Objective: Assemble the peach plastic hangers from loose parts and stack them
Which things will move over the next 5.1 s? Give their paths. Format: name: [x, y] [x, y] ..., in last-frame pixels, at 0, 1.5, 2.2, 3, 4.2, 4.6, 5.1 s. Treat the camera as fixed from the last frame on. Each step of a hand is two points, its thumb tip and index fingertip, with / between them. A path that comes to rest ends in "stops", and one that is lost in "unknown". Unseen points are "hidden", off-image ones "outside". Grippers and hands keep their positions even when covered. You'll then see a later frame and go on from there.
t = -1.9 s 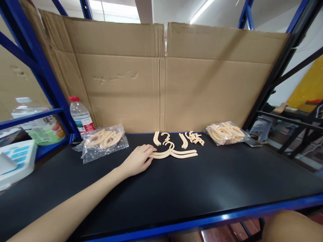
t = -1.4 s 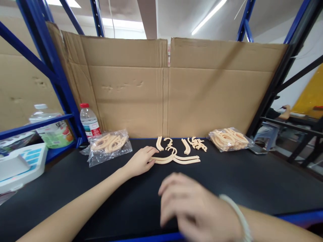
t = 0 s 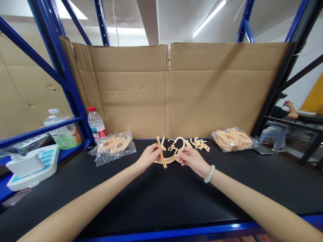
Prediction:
curved peach hanger arm: [161, 153] [165, 161] [164, 160] [163, 157] stops
peach hanger hook: [182, 143] [181, 155] [179, 155] [177, 153] stops
curved peach hanger arm: [188, 145] [188, 145] [188, 145] [188, 145] [179, 143] [188, 146] [181, 153]
left hand: [163, 150]/[163, 152] [169, 162]/[167, 162] [172, 161]/[169, 162] [176, 164]/[173, 164] [175, 165]/[172, 164] [175, 166]/[171, 164] [176, 168]/[174, 167]
right hand: [177, 152]/[180, 155] [176, 165]/[180, 166] [175, 166]/[179, 166] [188, 153]/[185, 152] [186, 152]/[185, 144] [182, 156]/[183, 153] [177, 163]/[176, 160]

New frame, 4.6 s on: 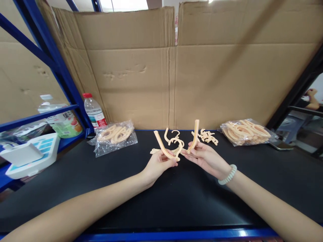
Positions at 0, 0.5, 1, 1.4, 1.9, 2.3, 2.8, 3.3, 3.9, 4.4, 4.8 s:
curved peach hanger arm: [163, 149] [165, 150] [164, 150] [164, 149] [162, 151] [164, 151] [157, 145] [165, 151] [166, 157] stops
peach hanger hook: [180, 145] [181, 147] [181, 150] [180, 148] [179, 150] [173, 148] [165, 139] [190, 141] [185, 141] [185, 145] [185, 145]
curved peach hanger arm: [195, 138] [187, 146] [188, 146] [188, 146] [186, 145] [184, 145] [188, 153] [193, 159] stops
left hand: [179, 160]/[175, 157] [181, 163]/[178, 161] [180, 164]/[177, 157] [179, 163]/[176, 157] [181, 163]/[178, 158] [182, 164]/[180, 159] [165, 146]/[166, 150] [162, 148]/[160, 144] [156, 155]/[154, 157] [156, 156]/[158, 154] [158, 158]/[161, 152]
right hand: [188, 150]/[189, 146] [182, 158]/[180, 153] [181, 158]/[180, 155] [181, 158]/[180, 156] [180, 158]/[180, 157] [179, 159]/[180, 157] [192, 153]/[193, 151] [201, 162]/[202, 158] [202, 161]/[204, 160] [204, 157]/[204, 157] [205, 160]/[199, 149]

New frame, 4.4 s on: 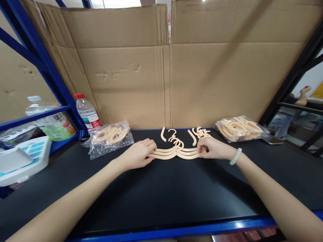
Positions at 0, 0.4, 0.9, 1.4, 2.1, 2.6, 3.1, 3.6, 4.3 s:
left hand: [152, 156]/[154, 154] [155, 158]/[158, 151] [155, 156]/[159, 153] [155, 157]/[159, 155] [154, 157]/[157, 156] [155, 155]/[157, 156] [155, 156]/[157, 156] [156, 157]/[156, 159] [152, 147]/[152, 149]
right hand: [201, 155]/[200, 155] [201, 157]/[196, 148] [201, 156]/[198, 151] [202, 157]/[197, 150] [201, 157]/[197, 151] [201, 156]/[197, 150] [201, 156]/[197, 150] [198, 151]/[196, 146] [202, 140]/[203, 142]

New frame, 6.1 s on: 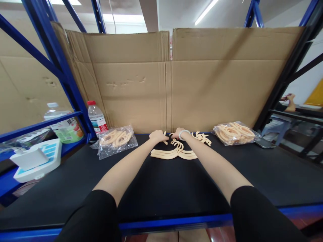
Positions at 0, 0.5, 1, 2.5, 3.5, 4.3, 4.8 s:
curved peach hanger arm: [164, 137] [165, 132] [165, 150] [165, 153] stops
peach hanger hook: [174, 136] [178, 128] [186, 138] [185, 144] [185, 145] [185, 146] [183, 148]
left hand: [166, 136]/[162, 135] [165, 134]/[164, 134] [172, 151]/[168, 151] [171, 155]/[167, 154] [174, 158]/[170, 159] [175, 157]/[169, 157] [174, 154]/[169, 153]
right hand: [171, 134]/[174, 135] [172, 130]/[172, 133] [182, 141]/[188, 152] [180, 156]/[182, 157] [178, 156]/[183, 157] [178, 156]/[182, 157] [177, 155]/[178, 158]

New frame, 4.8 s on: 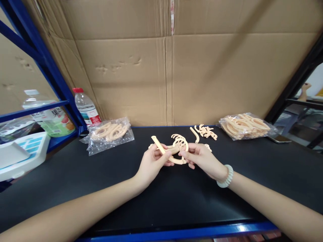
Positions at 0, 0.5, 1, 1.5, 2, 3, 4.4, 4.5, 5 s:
curved peach hanger arm: [165, 153] [161, 150] [161, 150] [160, 149] [161, 148] [160, 151] [163, 149] [163, 148] [154, 143]
peach hanger hook: [185, 144] [180, 143] [179, 143] [179, 141] [180, 142] [179, 150] [177, 145] [178, 144] [171, 133]
curved peach hanger arm: [196, 134] [196, 134] [196, 134] [190, 133] [198, 130] [187, 145] [186, 146] [188, 145] [193, 146]
left hand: [174, 152]/[168, 149] [178, 159]/[175, 157] [179, 158]/[175, 155] [178, 157]/[173, 154] [179, 159]/[174, 154] [179, 167]/[176, 162] [179, 164]/[179, 160] [179, 163]/[179, 159] [168, 149]/[166, 146]
right hand: [179, 152]/[180, 156] [198, 132]/[194, 133] [196, 140]/[194, 144] [194, 133]/[189, 134] [194, 140]/[199, 126] [182, 158]/[179, 153] [179, 163]/[179, 157] [179, 161]/[180, 155] [188, 149]/[190, 148]

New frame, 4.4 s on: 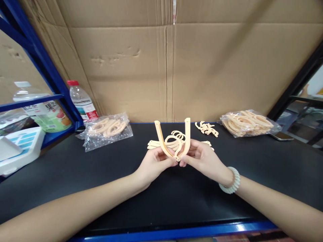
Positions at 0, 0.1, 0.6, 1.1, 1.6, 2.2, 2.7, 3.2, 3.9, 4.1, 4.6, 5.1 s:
assembled peach plastic hanger: [179, 139] [179, 139] [179, 139] [179, 139] [179, 139] [180, 140] [178, 136] [177, 129] stops
assembled peach plastic hanger: [180, 143] [180, 143] [180, 143] [180, 143] [180, 143] [181, 143] [179, 138] [177, 131] stops
curved peach hanger arm: [161, 149] [161, 149] [161, 149] [161, 149] [161, 149] [167, 150] [163, 144] [162, 135] stops
peach hanger hook: hidden hidden hidden [186, 137] [186, 137] [185, 137] [184, 133] [181, 126] stops
curved peach hanger arm: [196, 151] [196, 151] [196, 151] [196, 151] [196, 151] [196, 151] [194, 146] hidden hidden hidden [190, 134] [190, 134]
curved peach hanger arm: [163, 145] [163, 144] [154, 138] [161, 148] [166, 155] [167, 154] [163, 147] [162, 138] stops
peach hanger hook: [178, 141] [179, 140] [172, 128] [185, 135] [184, 135] [183, 138] [181, 134] [179, 128] stops
curved peach hanger arm: [187, 142] [189, 141] [195, 142] [196, 154] [195, 156] [195, 155] [193, 151] [191, 141] [190, 138] stops
left hand: [180, 160]/[180, 157] [180, 159]/[179, 156] [168, 145]/[166, 142] [155, 143]/[154, 140] [156, 152]/[153, 153] [160, 149]/[164, 146] [179, 168]/[172, 144] unknown
right hand: [180, 159]/[180, 153] [180, 158]/[181, 152] [190, 145]/[192, 144] [205, 153]/[206, 150] [205, 157]/[208, 154] [198, 155]/[195, 141] [183, 152]/[187, 138] [179, 140]/[184, 129] [179, 140]/[183, 128] [179, 139]/[183, 128] [182, 160]/[176, 160] [188, 155]/[180, 149]

